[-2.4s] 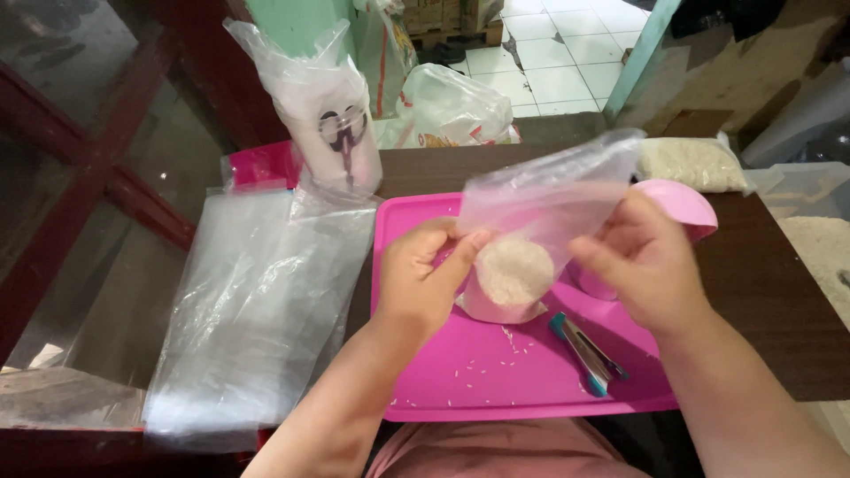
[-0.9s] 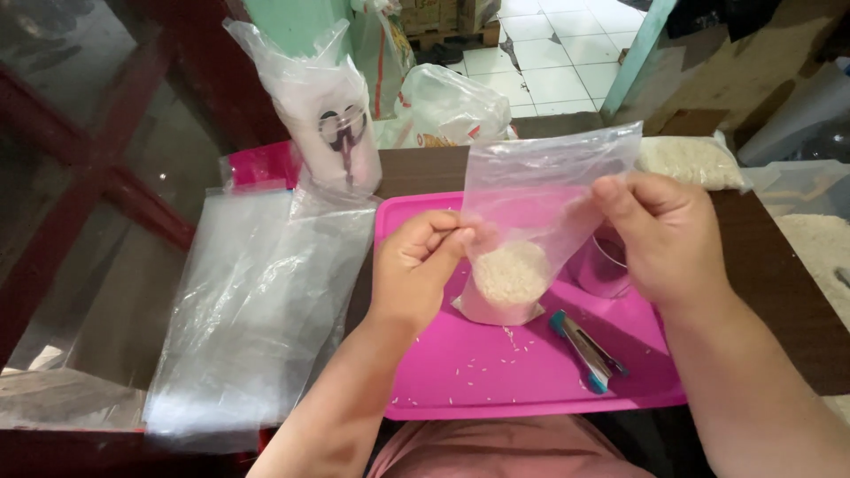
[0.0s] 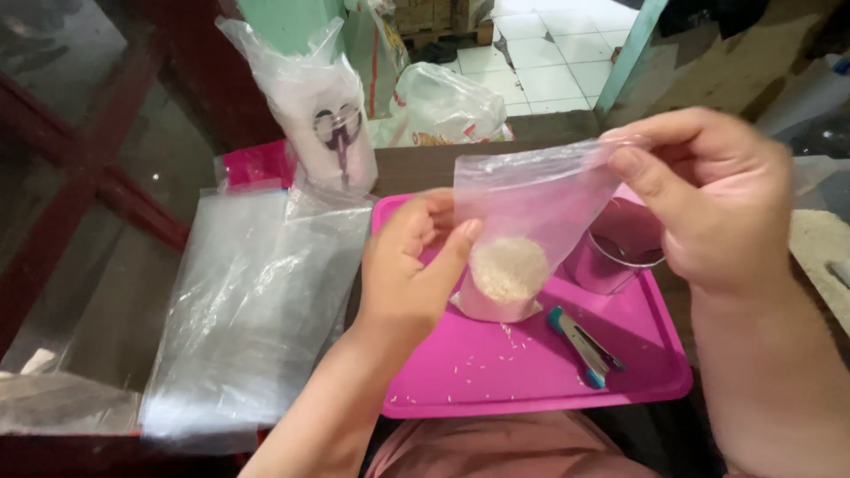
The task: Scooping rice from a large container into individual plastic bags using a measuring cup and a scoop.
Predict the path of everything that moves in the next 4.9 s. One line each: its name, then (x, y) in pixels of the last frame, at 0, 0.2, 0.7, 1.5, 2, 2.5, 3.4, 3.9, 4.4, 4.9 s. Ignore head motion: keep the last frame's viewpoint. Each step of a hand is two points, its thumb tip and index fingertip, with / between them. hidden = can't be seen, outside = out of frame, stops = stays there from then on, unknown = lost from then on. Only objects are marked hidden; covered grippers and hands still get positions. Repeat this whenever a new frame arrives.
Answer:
clear plastic bag of rice: (511, 239) (514, 247) (508, 263) (502, 285) (499, 263) (501, 258) (502, 246) (511, 251) (515, 240) (511, 233)
left hand: (474, 225)/(476, 204) (478, 202)/(486, 195) (488, 187)/(503, 182) (499, 199)/(527, 178) (470, 254)/(477, 207) (462, 260)/(463, 253) (485, 280)/(465, 216) (466, 251)/(471, 260) (470, 253)/(464, 242) (462, 250)/(458, 256)
right hand: (615, 148)/(626, 136) (612, 151)/(633, 140) (565, 145)/(575, 191) (521, 272)/(552, 262) (530, 270)/(465, 248) (504, 243)/(555, 249) (569, 203)/(556, 171) (528, 284)/(524, 252) (547, 260)/(562, 217) (549, 248)/(556, 251)

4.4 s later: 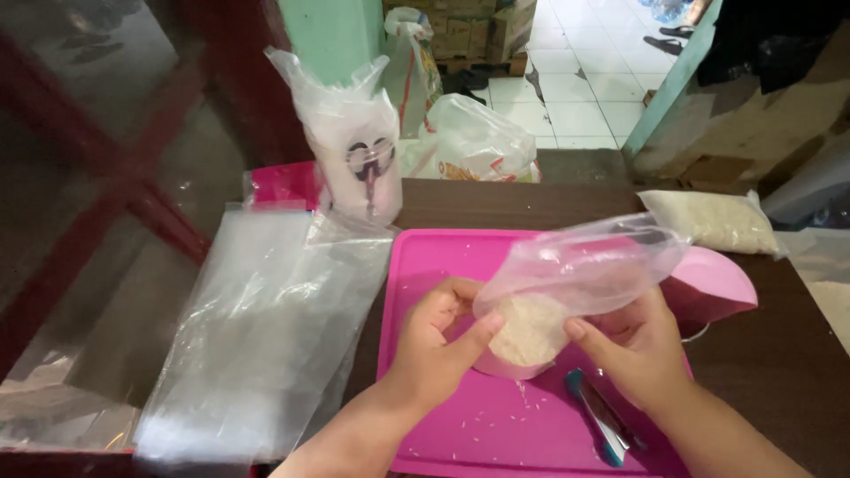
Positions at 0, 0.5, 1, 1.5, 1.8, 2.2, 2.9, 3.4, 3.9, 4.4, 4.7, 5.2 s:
clear plastic bag of rice: (542, 303) (539, 298) (528, 293) (535, 313) (545, 328) (537, 319) (541, 311) (539, 324) (541, 330) (543, 333) (540, 306) (531, 323)
left hand: (495, 316)/(489, 302) (485, 309)/(481, 315) (478, 312)/(475, 315) (477, 307)/(475, 307) (519, 337)/(511, 285) (487, 313)/(499, 303) (496, 292)/(508, 281) (499, 270)/(509, 271) (491, 275)/(494, 269) (484, 262)/(481, 254) (516, 318)/(523, 266) (490, 300)/(515, 288)
right hand: (573, 326)/(593, 281) (579, 319)/(586, 323) (584, 322)/(594, 323) (585, 321)/(589, 320) (569, 335)/(574, 301) (583, 321)/(583, 316) (618, 293)/(629, 282) (631, 267)/(660, 252) (668, 257)/(708, 251) (681, 256)/(732, 261) (595, 327)/(599, 219) (598, 320)/(582, 303)

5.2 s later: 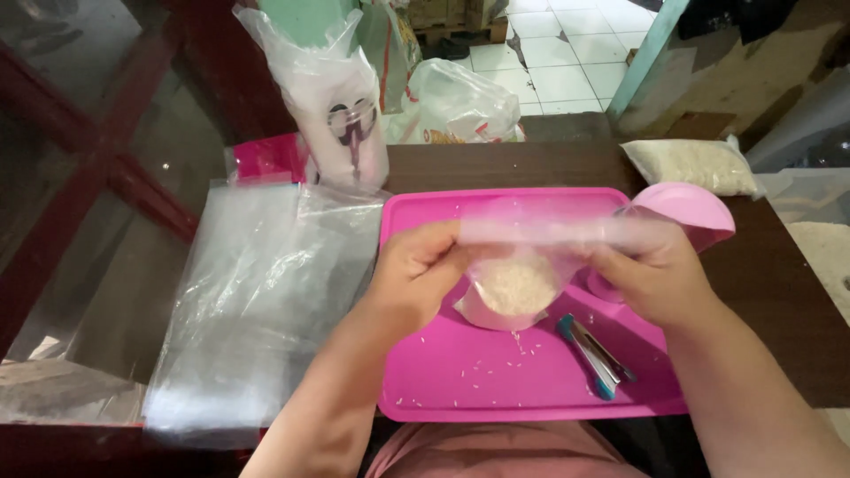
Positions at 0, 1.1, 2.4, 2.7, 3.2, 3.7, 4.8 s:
left hand: (475, 246)/(498, 233) (485, 259)/(484, 274) (501, 279)/(500, 260) (501, 272)/(490, 250) (484, 253)/(488, 256) (479, 250)/(488, 253) (465, 246)/(460, 277)
right hand: (580, 258)/(563, 243) (555, 274)/(528, 241) (535, 269)/(528, 256) (539, 266)/(532, 253) (573, 243)/(561, 260) (577, 251)/(557, 238) (596, 263)/(587, 221)

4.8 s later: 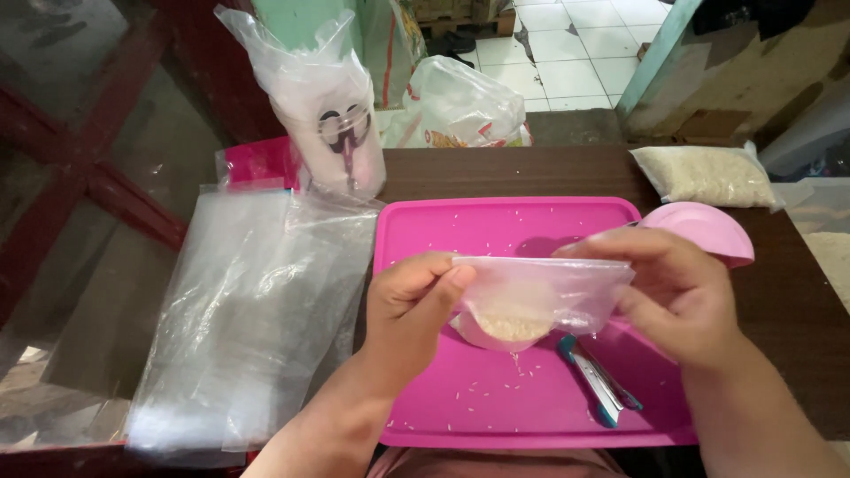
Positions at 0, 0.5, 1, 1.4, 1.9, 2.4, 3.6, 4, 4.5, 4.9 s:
clear plastic bag of rice: (518, 303) (520, 305) (519, 305) (517, 300) (512, 310) (508, 313) stops
left hand: (463, 271)/(457, 305) (468, 276)/(453, 312) (492, 293)/(504, 265) (493, 296)/(498, 278) (466, 292)/(496, 276) (469, 304)/(481, 295) (474, 329)/(490, 299) (472, 312)/(483, 300) (472, 290)/(479, 282) (468, 299)/(478, 281)
right hand: (608, 292)/(599, 246) (626, 267)/(605, 246) (595, 280)/(577, 262) (570, 295)/(550, 261) (577, 305)/(549, 276) (589, 317)/(548, 312) (562, 346)/(544, 314) (566, 317)/(549, 303) (568, 295)/(572, 269) (570, 297)/(571, 279)

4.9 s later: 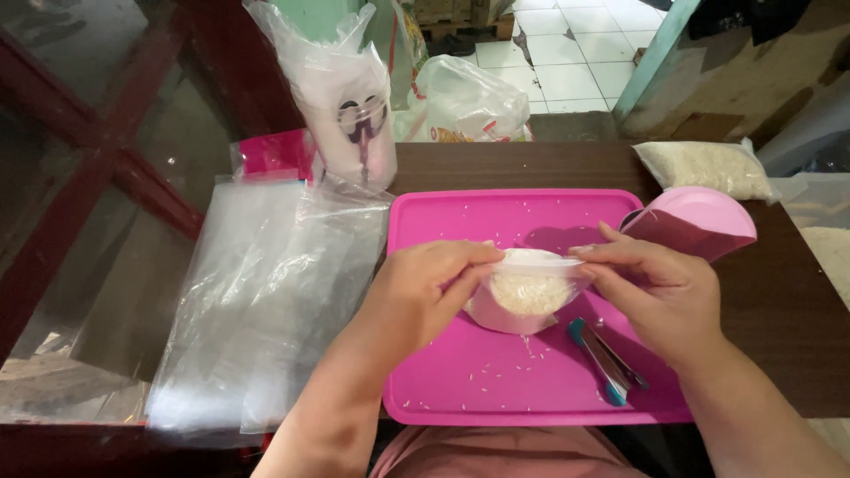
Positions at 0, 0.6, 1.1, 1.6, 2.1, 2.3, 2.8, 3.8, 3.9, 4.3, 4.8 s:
clear plastic bag of rice: (523, 289) (529, 294) (528, 298) (545, 311) (551, 307) (553, 305) (559, 314) (534, 314) (530, 313) (493, 334) (476, 337)
teal and metal stapler: (604, 360) (604, 360) (604, 360) (604, 360) (604, 360) (593, 347) (685, 329) (577, 270) (578, 267) (525, 274) (485, 275)
left hand: (489, 272)/(498, 255) (513, 277)/(525, 262) (519, 270)/(521, 270) (540, 280)/(547, 272) (544, 279)/(549, 280) (547, 280)/(548, 280) (546, 293)/(555, 294) (520, 312)/(521, 304) (511, 312)/(513, 304) (475, 313)/(469, 308) (456, 314)/(458, 310)
right hand: (584, 272)/(585, 255) (579, 276)/(584, 260) (553, 289)/(555, 262) (566, 286)/(567, 278) (600, 288)/(608, 272) (580, 352)/(609, 339) (680, 305)/(651, 317) (538, 247)/(559, 263) (536, 246)/(561, 263) (487, 265)/(508, 267) (446, 264)/(476, 268)

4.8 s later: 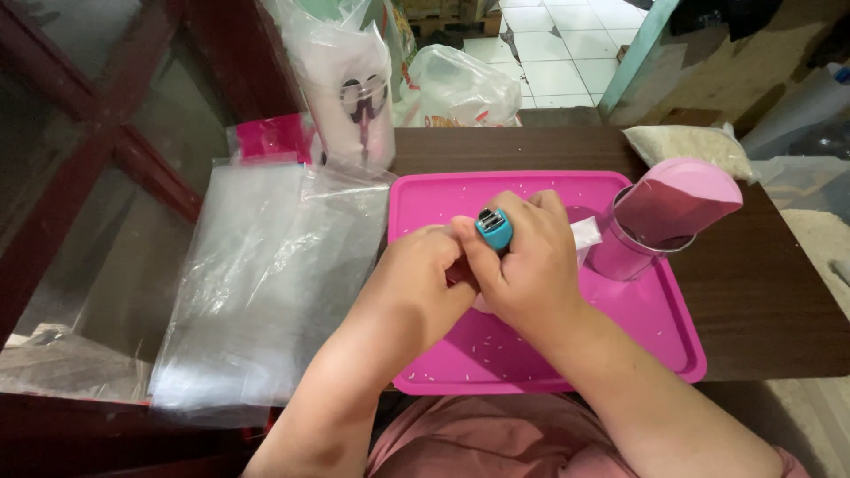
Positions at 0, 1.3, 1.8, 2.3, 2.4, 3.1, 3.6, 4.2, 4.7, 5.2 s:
clear plastic bag of rice: (483, 300) (528, 266) (537, 262) (568, 267) (569, 271) (573, 270) (579, 270) (769, 227) outside (744, 171)
teal and metal stapler: (495, 234) (567, 315) stops
left hand: (465, 278)/(466, 275) (523, 322)/(518, 236) (521, 301)/(525, 242) (507, 334)/(508, 210) (514, 339)/(505, 231) (376, 264)/(372, 271) (579, 346)/(547, 253) (709, 296)/(661, 216) outside (708, 152)/(711, 145)
right hand: (457, 225)/(485, 230) (527, 327)/(538, 263) (529, 326)/(541, 257) (554, 324)/(549, 261) (552, 327)/(549, 261) (550, 327)/(561, 255) (550, 326)/(559, 266) outside/(796, 179) outside (801, 175)/(781, 166)

